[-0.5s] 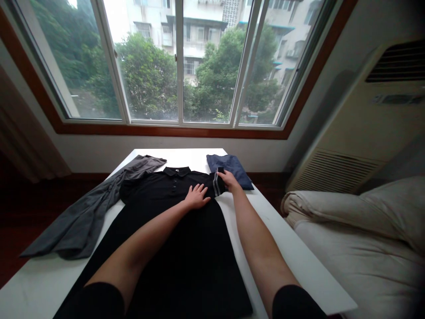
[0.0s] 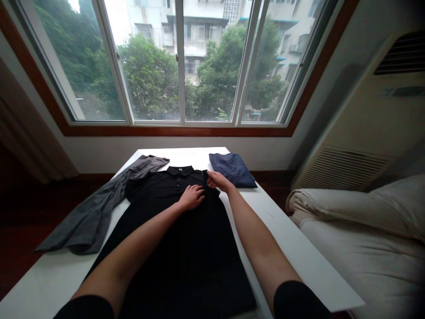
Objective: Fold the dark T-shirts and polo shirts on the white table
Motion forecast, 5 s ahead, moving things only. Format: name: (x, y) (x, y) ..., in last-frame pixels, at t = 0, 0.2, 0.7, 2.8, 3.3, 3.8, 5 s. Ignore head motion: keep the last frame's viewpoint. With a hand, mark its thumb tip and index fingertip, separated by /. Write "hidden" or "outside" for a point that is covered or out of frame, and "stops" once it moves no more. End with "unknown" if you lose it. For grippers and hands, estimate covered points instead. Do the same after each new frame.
left hand: (205, 197)/(205, 192) (192, 191)/(193, 189) (193, 199)/(191, 189) unknown

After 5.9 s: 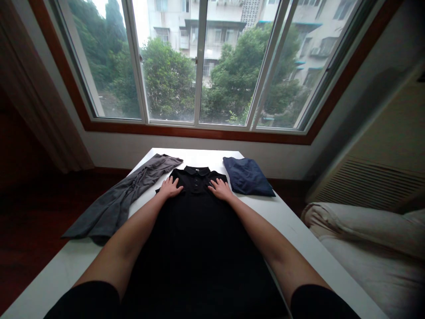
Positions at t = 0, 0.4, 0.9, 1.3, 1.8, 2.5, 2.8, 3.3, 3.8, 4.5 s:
left hand: (183, 187)/(178, 180) (182, 186)/(176, 180) (175, 194)/(174, 192) (171, 177)/(173, 179) (177, 178)/(175, 173) (180, 178)/(179, 175) (183, 190)/(181, 182) (183, 186)/(181, 179) (251, 270)/(258, 260) outside/(264, 286)
right hand: (209, 187)/(211, 181) (212, 185)/(214, 180) (208, 187)/(210, 181) (206, 190)/(207, 183) (206, 189)/(207, 182) (212, 183)/(214, 178) (213, 185)/(214, 177) (213, 184)/(214, 180) (219, 180)/(221, 176) (220, 176)/(219, 173)

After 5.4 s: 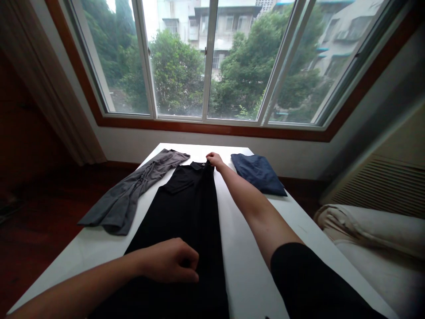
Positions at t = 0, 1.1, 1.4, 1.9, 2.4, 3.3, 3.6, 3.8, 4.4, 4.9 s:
black polo shirt: (186, 216) (178, 218) (187, 218) (182, 216) (184, 217) (188, 218) (198, 211) stops
left hand: (197, 284)/(191, 282) (178, 272)/(189, 272) (212, 277)/(222, 270) (180, 277)/(187, 272) (207, 309)/(227, 277) outside/(248, 295) (238, 310)/(250, 268) (246, 312)/(252, 267) (182, 183)/(185, 185) (180, 186)/(182, 178)
right hand: (208, 160)/(207, 158) (212, 158)/(211, 159) (215, 159)/(215, 160) (202, 164)/(200, 161) (195, 175)/(198, 169) (194, 190)/(199, 179) (206, 181)/(210, 174) (210, 180)/(213, 174) (184, 215)/(184, 214) (137, 296)/(147, 278)

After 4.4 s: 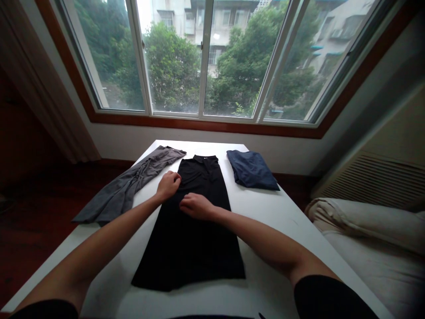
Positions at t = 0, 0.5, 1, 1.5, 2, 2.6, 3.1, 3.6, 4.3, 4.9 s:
black polo shirt: (195, 209) (197, 206) (201, 208) (201, 203) (204, 201) (198, 204) (198, 211) (200, 217) stops
left hand: (179, 179)/(181, 181) (177, 182)/(178, 174) (184, 176)/(185, 175) (185, 172)/(184, 173) (192, 172)/(190, 171) (179, 178)/(175, 173) (214, 238)/(223, 228) (214, 237)/(222, 223) (214, 238)/(222, 223) (216, 241)/(223, 223)
right hand: (181, 209)/(181, 209) (134, 286)/(144, 269) (153, 284)/(168, 273) (192, 238)/(190, 234) (199, 245)/(194, 235) (206, 276)/(199, 262) (242, 296)/(239, 286) (265, 317)/(252, 309) outside (230, 312)/(227, 305)

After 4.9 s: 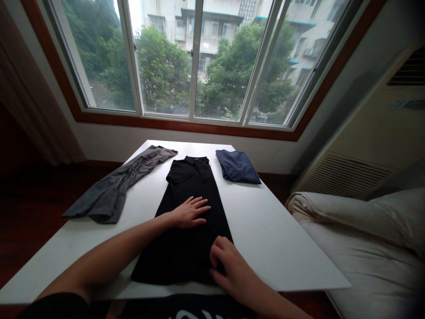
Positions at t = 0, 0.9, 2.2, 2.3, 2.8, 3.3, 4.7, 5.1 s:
black polo shirt: (190, 202) (187, 208) (202, 204) (204, 204) (204, 205) (203, 201) (200, 201) (199, 200)
left hand: (206, 223)/(212, 208) (161, 215)/(164, 200) (184, 162)/(184, 164) (188, 161)/(188, 163) (194, 170)/(192, 166) (199, 169)/(196, 162) (199, 167)/(199, 165) (198, 163)/(198, 162)
right hand: (217, 272)/(215, 267) (193, 208)/(190, 203) (195, 282)/(190, 283) (198, 284)/(192, 285) (211, 256)/(205, 257) (196, 245)/(195, 240) (206, 238)/(200, 224) (207, 242)/(198, 217)

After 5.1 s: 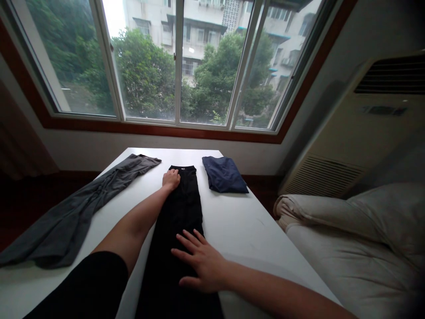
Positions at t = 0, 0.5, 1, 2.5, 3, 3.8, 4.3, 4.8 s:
black polo shirt: (180, 220) (180, 224) (175, 216) (174, 254) outside (178, 241) (178, 236) (178, 242)
left hand: (180, 176)/(180, 174) (190, 199)/(190, 190) (186, 189)/(185, 181) (148, 314)/(169, 317) unknown
right hand: (179, 291)/(171, 252) (176, 311)/(169, 261) (180, 280)/(171, 253) outside/(192, 318) unknown

